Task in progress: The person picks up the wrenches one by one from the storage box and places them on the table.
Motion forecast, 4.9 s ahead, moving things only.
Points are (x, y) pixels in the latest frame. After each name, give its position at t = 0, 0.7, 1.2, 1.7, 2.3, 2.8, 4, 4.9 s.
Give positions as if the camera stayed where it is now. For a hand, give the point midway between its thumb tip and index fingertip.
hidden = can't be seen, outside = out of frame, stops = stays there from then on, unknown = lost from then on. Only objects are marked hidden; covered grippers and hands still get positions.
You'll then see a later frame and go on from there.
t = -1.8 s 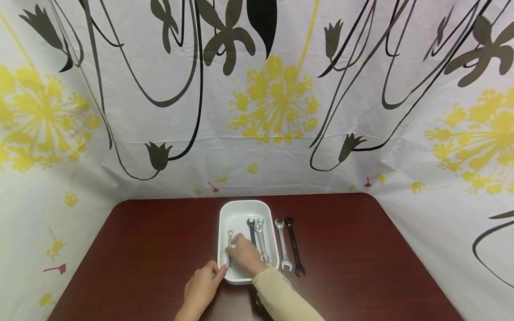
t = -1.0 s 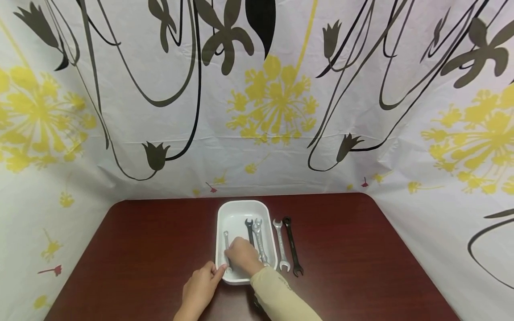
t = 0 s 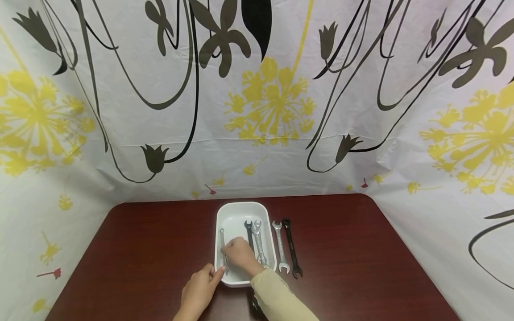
small silver combination wrench: (224, 249) (224, 244) (224, 242) (225, 242) (223, 239) (240, 224) (288, 224) (301, 242)
right hand: (230, 254) (227, 247) (228, 243) (229, 242) (227, 239) (243, 226) (291, 226) (307, 244)

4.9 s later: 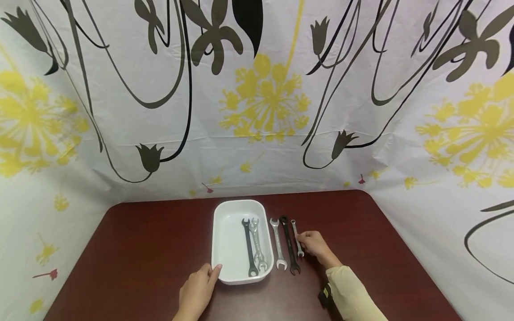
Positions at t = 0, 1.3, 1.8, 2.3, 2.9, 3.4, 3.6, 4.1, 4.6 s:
right hand: (303, 240) (302, 243) (302, 243) (302, 243) (298, 242) (286, 246) (280, 254) (275, 261) (274, 262)

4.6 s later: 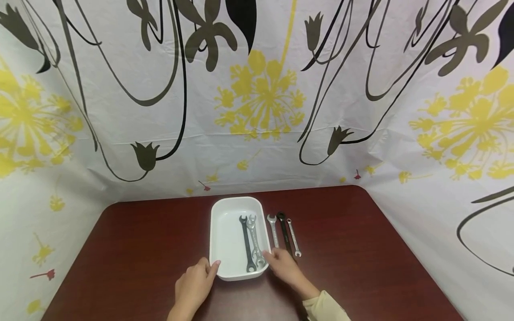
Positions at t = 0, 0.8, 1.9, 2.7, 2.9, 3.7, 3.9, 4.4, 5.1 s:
black combination wrench: (247, 243) (247, 243) (247, 242) (246, 243) (246, 243) (243, 242) (244, 241) (244, 234) (222, 222)
left hand: (219, 269) (242, 237) (256, 244) (252, 250) (251, 251) (249, 250) (249, 248) (249, 240) (226, 227)

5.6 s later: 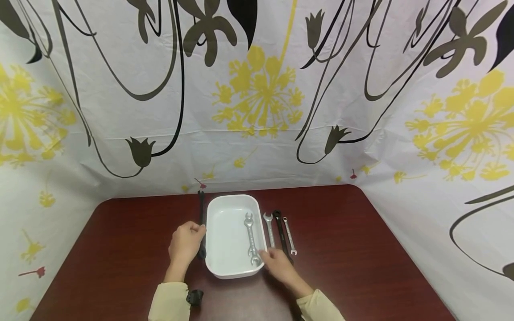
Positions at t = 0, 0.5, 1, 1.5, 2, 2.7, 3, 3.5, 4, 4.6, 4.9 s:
black combination wrench: (202, 226) (199, 235) (199, 240) (198, 244) stops
left hand: (207, 229) (204, 240) (204, 245) (201, 250) (196, 252) (199, 250) (197, 252) (203, 235) (228, 228) (248, 236) (254, 242)

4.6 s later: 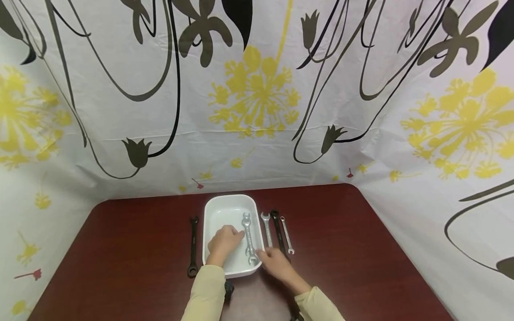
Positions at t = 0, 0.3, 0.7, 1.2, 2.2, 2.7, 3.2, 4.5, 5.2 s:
silver open-end wrench: (249, 240) (249, 240) (249, 240) (249, 240) (246, 242) (245, 238) (243, 232) (198, 219) (184, 235)
left hand: (246, 236) (251, 241) (254, 245) (253, 246) (250, 248) (248, 242) (248, 233) (202, 222) (188, 238)

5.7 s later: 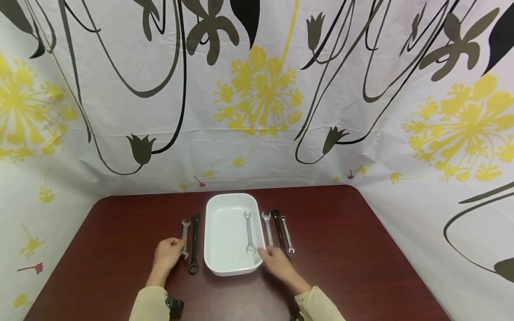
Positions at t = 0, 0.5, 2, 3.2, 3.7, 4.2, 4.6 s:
left hand: (189, 243) (189, 244) (186, 248) (211, 216) (236, 217) (250, 223) (255, 226)

